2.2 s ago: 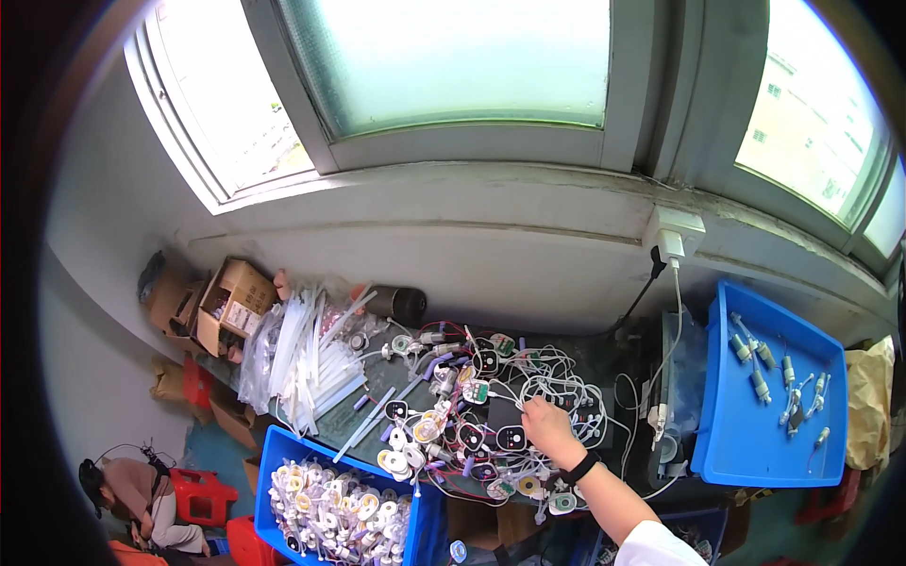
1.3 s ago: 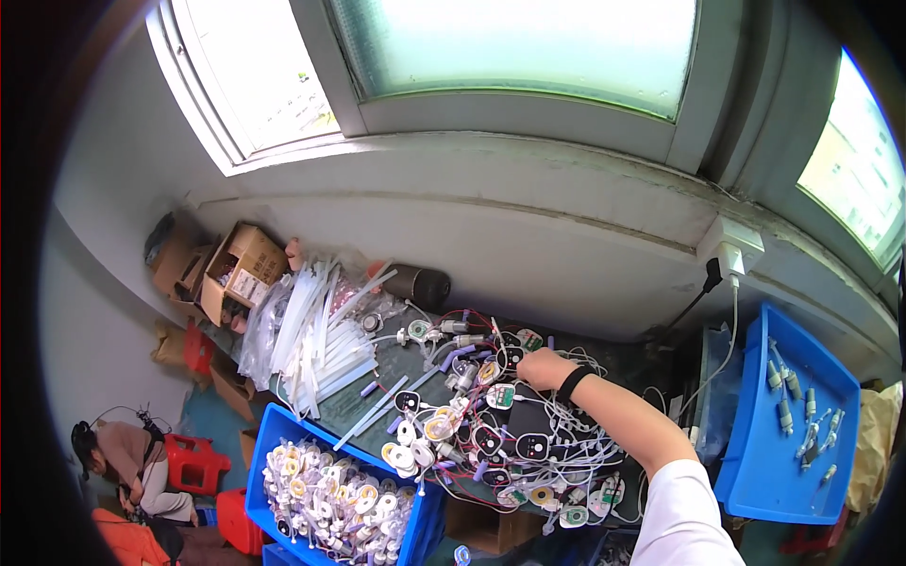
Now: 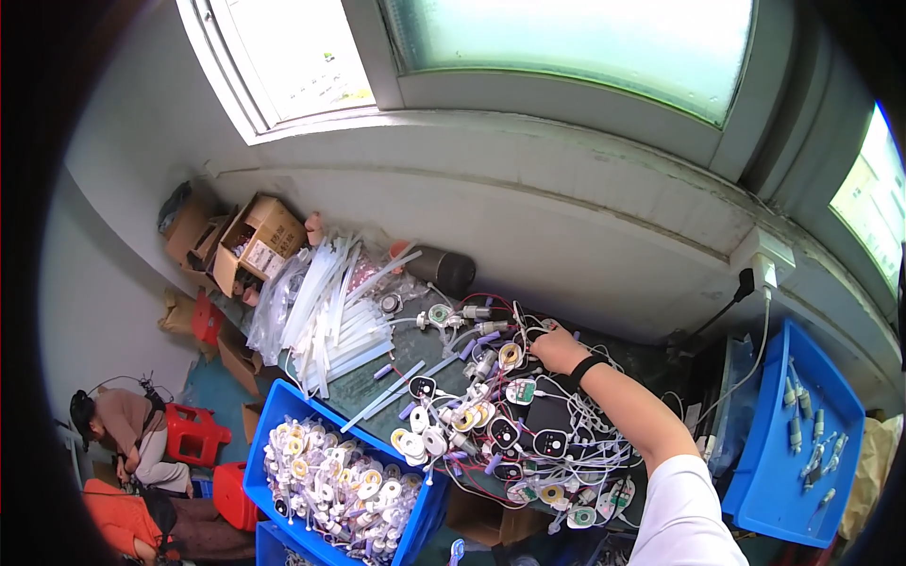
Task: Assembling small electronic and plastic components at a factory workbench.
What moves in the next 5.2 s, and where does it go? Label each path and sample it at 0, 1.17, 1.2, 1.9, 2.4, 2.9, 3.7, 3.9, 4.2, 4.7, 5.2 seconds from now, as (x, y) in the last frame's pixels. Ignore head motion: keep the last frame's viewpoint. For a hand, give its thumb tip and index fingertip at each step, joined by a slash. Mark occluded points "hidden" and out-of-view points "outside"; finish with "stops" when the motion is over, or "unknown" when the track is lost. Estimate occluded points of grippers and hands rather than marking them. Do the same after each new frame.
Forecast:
wired pump assembly with black panel and white base: (456, 552) (450, 558) (448, 558) outside outside outside outside outside (287, 501) (352, 372) (418, 338)
left hand: outside outside outside outside outside outside outside outside/(322, 544) (316, 493)/(275, 446) (374, 371)/(350, 339) (433, 339)/(413, 308)
right hand: (542, 355)/(541, 355) (549, 361)/(551, 357) (552, 361)/(553, 357) (583, 400)/(583, 389) (584, 393)/(584, 389) (560, 451)/(565, 431) (574, 557)/(582, 549) (582, 562)/(590, 553) outside/(589, 558) outside (586, 560)/(594, 551)

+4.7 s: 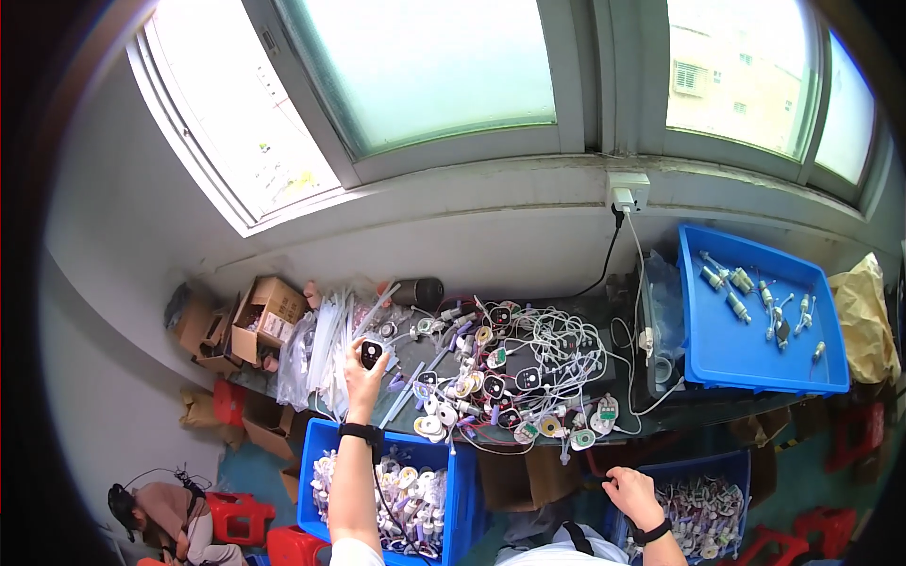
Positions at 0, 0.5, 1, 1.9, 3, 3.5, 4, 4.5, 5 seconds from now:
wired pump assembly with black panel and white base: (371, 354) (411, 330) (434, 346) (420, 359) stops
left hand: (386, 356)/(365, 340) (422, 333)/(403, 315) (442, 354)/(429, 335) (533, 392)/(527, 382) (500, 394)/(502, 387) (507, 499)/(510, 493) (507, 512)/(510, 507) (485, 473)/(488, 466) (473, 360)/(478, 340)
right hand: (607, 485)/(612, 476) (594, 467)/(598, 457) (598, 464)/(602, 456) (598, 475)/(602, 466) (542, 382)/(544, 386) (544, 382)/(544, 385) (542, 381)/(545, 386) (542, 380)/(545, 384) (546, 391)/(548, 393)

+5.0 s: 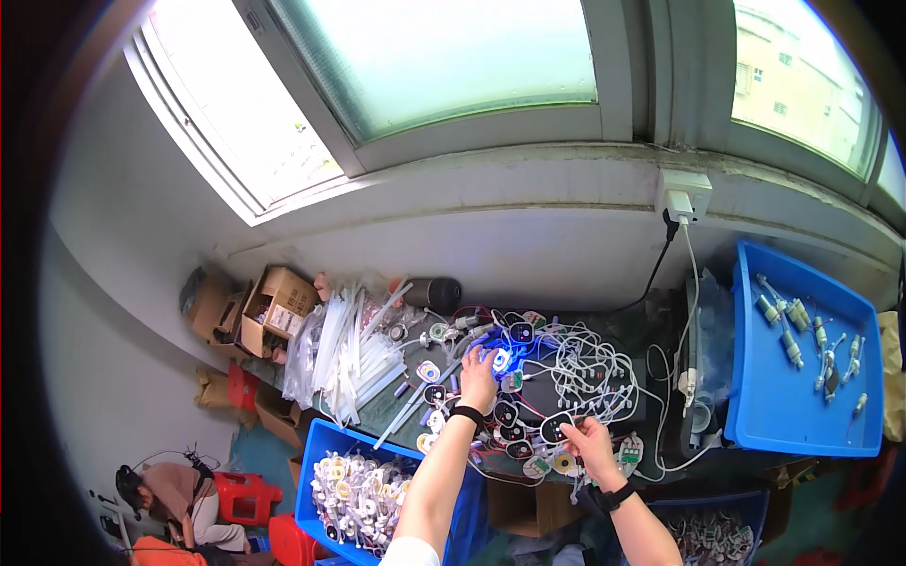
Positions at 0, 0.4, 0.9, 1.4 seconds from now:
white round component with LED ring: (500, 359) (495, 358) (482, 393) (482, 405)
left hand: (490, 374)/(498, 352) (484, 359)/(490, 347) (474, 398)/(476, 383) (481, 500)/(477, 492)

